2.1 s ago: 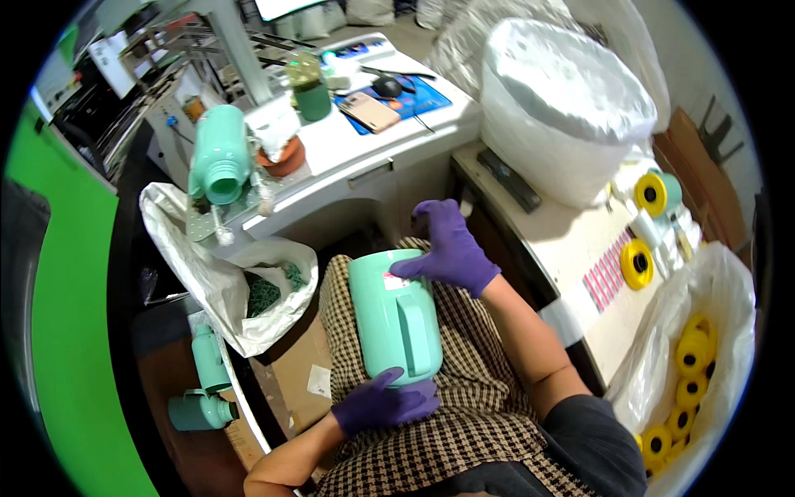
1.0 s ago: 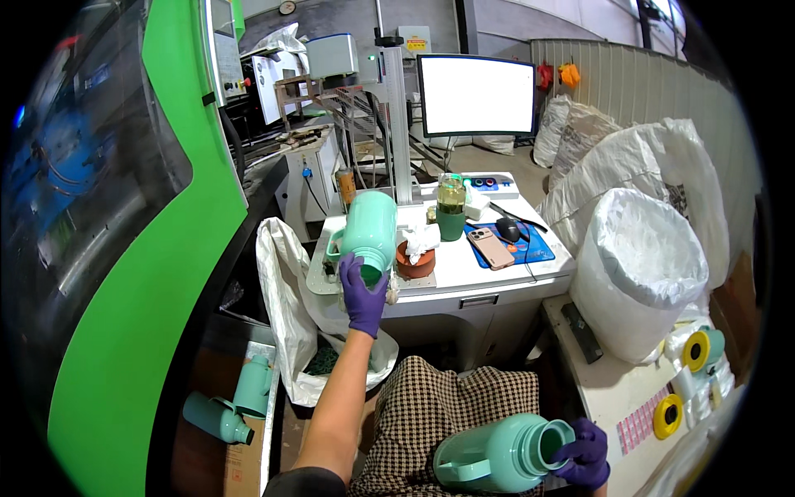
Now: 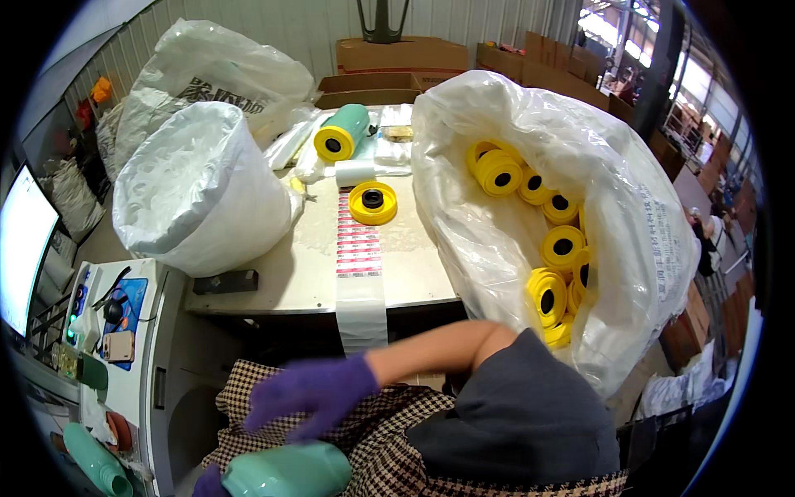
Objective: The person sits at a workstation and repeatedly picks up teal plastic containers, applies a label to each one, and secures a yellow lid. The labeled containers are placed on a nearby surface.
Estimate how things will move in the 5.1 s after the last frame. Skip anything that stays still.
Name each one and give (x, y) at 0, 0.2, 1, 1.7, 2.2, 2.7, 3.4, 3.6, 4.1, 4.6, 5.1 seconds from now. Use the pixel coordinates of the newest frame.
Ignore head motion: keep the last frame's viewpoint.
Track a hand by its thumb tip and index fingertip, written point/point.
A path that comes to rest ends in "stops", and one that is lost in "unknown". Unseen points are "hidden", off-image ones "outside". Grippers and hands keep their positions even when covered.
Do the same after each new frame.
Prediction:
teal plastic jug with handle: (286, 472) (275, 466) (254, 444) (206, 490) (237, 485) (323, 30) hidden hidden hidden hidden hidden
yellow lid with black center: hidden hidden (507, 158) (219, 415) (268, 396) (312, 65) hidden hidden hidden hidden hidden
left hand: outside/(214, 473) outside/(205, 494) outside/(222, 492) outside outside outside/(226, 495) outside outside outside outside outside
right hand: (298, 432)/(256, 413) (397, 190)/(397, 176) (498, 175)/(503, 145) (257, 427)/(216, 395) (287, 418)/(260, 398) (369, 75)/(323, 83) (271, 292)/(253, 286) (283, 306)/(263, 296) (262, 341)/(255, 342) (282, 431)/(273, 433) outside

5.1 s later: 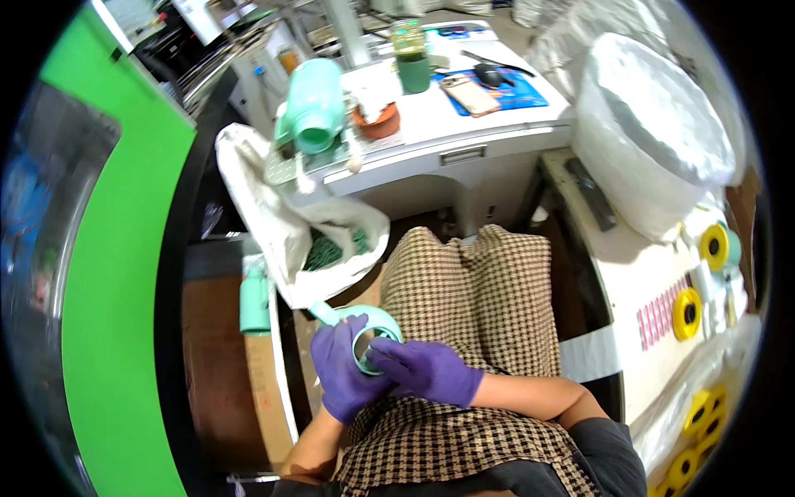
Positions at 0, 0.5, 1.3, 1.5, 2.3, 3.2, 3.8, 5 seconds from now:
teal plastic jug with handle: (363, 333) (360, 315) (372, 328) (362, 330) (357, 323) (363, 330) (354, 315) (437, 298)
translucent white plastic ring: hidden hidden hidden hidden hidden (429, 302) (387, 349) hidden
small teal plastic insert: hidden hidden (547, 245) (547, 326) hidden hidden hidden hidden
left hand: (393, 355)/(350, 318) (404, 346)/(385, 313) (436, 373)/(439, 357) (411, 359)/(380, 330) (389, 340)/(348, 299) (386, 345)/(350, 312) (412, 345)/(384, 299) (438, 386)/(450, 389)
right hand: (390, 380)/(374, 361) (399, 370)/(392, 349) (540, 265)/(540, 253) (522, 285)/(546, 262) (664, 99)/(673, 96) (450, 322)/(448, 311) (391, 354)/(381, 341) (633, 323)/(639, 321)

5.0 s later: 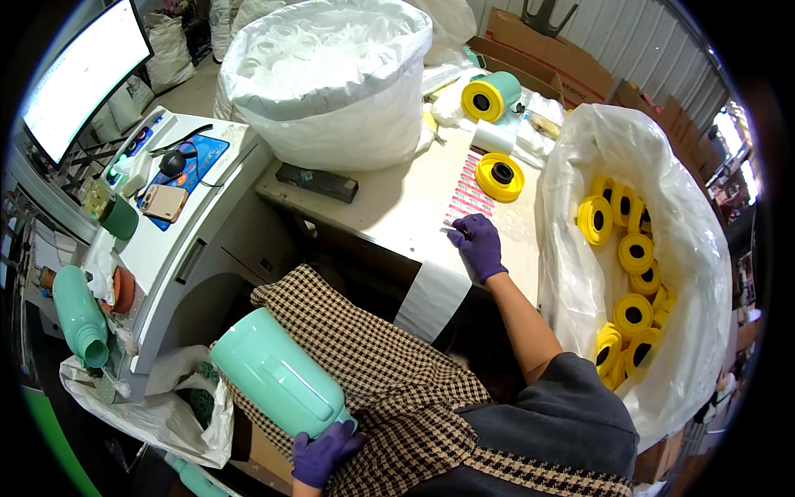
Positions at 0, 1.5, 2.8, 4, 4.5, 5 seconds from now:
teal plastic jug with handle: (79, 314) (79, 314) (297, 445) (273, 406) (280, 406) (263, 393)
teal plastic jug with handle: (281, 376) (281, 379) (79, 323) (81, 316) stops
yellow lid with black center: (499, 176) (499, 176) (499, 176) (501, 175) (517, 140) (285, 317)
small red and white label: (452, 226) (261, 350) hidden hidden hidden hidden
left hand: (346, 438)/(355, 433) (351, 437)/(370, 423) (123, 344)/(96, 355) (221, 445)/(186, 418) (224, 456)/(225, 455) (226, 450)/(226, 431)
right hand: (453, 234)/(457, 227) (258, 345)/(274, 333) (381, 408)/(365, 375) (501, 172)/(511, 168) (520, 138)/(525, 133) (330, 351)/(291, 289)

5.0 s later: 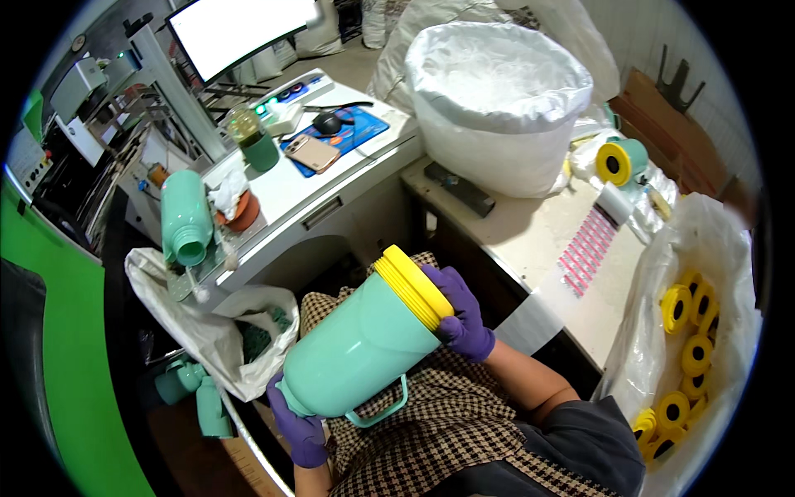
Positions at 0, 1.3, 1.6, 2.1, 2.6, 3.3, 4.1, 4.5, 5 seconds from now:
teal plastic jug with handle: (354, 348) (580, 199) (678, 60) hidden hidden hidden hidden hidden hidden
teal plastic jug with handle: (212, 408) (212, 408) (212, 408) (212, 408) (216, 418) (307, 415) (311, 395) (286, 394) (289, 412)
yellow lid with black center: (416, 287) (514, 286) (668, 88) hidden hidden hidden hidden hidden hidden
small teal plastic insert: hidden hidden hidden hidden hidden (334, 396) hidden hidden (280, 354)
left hand: (277, 386)/(286, 370) (269, 370)/(271, 352) (302, 368)/(300, 359) (245, 421)/(246, 419) (225, 418)/(220, 421) (295, 426)/(286, 413) (266, 381)/(268, 374) (363, 403)/(323, 366) (340, 413)/(297, 401)
right hand: (442, 329)/(425, 267) (574, 264)/(557, 242) (682, 111)/(669, 99) (487, 263)/(474, 249) (455, 291)/(446, 277) (362, 428)/(338, 405) (354, 412)/(351, 395) (356, 398)/(352, 388) (292, 377)/(256, 340)

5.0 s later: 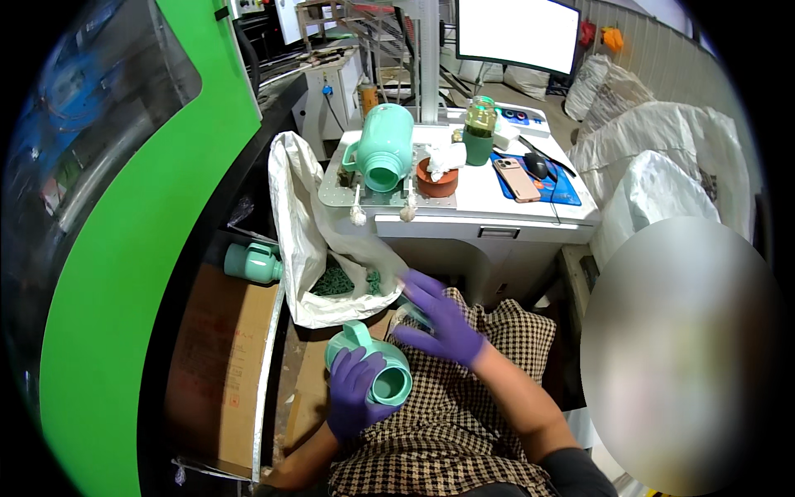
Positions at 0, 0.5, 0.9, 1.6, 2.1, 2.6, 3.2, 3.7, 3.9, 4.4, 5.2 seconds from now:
teal plastic jug with handle: (369, 365) (376, 364) (410, 353) (395, 360) (389, 356) (389, 346) (390, 343) (413, 352) (433, 365) (485, 368) (471, 363)
translucent white plastic ring: hidden hidden hidden hidden (443, 352) (390, 366) hidden hidden hidden hidden hidden
small red and white label: hidden hidden hidden hidden hidden hidden hidden hidden hidden (619, 416) (491, 341)
left hand: (400, 396)/(381, 362) (382, 381)/(367, 353) (407, 380)/(397, 342) (401, 382)/(388, 344) (402, 377)/(382, 343) (410, 379)/(389, 341) (424, 383)/(408, 351) (405, 388)/(405, 345) (409, 400)/(414, 363) (424, 427)/(435, 430) (431, 425)/(447, 433)
right hand: (403, 340)/(404, 290) (545, 283)/(549, 264) (669, 217)/(676, 215) (700, 205)/(702, 198) (444, 367)/(450, 356) (400, 388)/(391, 369) (407, 391)/(403, 376) (411, 401)/(407, 381) (506, 395)/(516, 381) (614, 419)/(619, 420) (501, 334)/(501, 337)

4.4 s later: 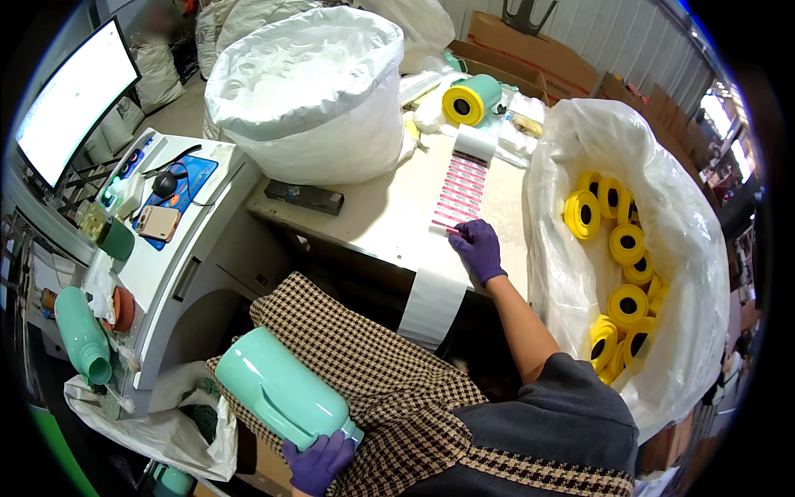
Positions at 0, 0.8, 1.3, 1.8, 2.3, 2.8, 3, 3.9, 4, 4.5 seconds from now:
teal plastic jug with handle: (82, 334) (82, 334) (82, 334) outside (339, 383) (330, 397) (328, 403) (277, 402) (273, 398) (264, 397)
teal plastic jug with handle: (286, 390) (281, 395) (223, 434) (100, 391) (82, 344) (83, 339) (81, 336) (77, 346) stops
yellow lid with black center: (581, 214) (581, 214) (581, 214) (581, 214) (581, 214) (581, 214) (581, 214) (581, 214) (581, 214) (570, 160)
small red and white label: (453, 231) (259, 374) (191, 400) hidden hidden hidden hidden hidden hidden hidden
left hand: (339, 447)/(345, 443) (342, 438)/(356, 428) (302, 476)/(274, 472) outside (121, 357)/(100, 367) (123, 353)/(97, 355) (120, 349)/(90, 353) (279, 455)/(236, 407) (228, 451)/(198, 421) (236, 442)/(227, 428)
right hand: (452, 239)/(458, 232) (254, 365)/(262, 359) (198, 328)/(179, 301) (157, 390)/(148, 389) (381, 400)/(365, 377) (375, 422)/(351, 413) (376, 429)/(353, 421) (386, 322)/(369, 298) (493, 177)/(498, 161) (568, 171)/(577, 157)

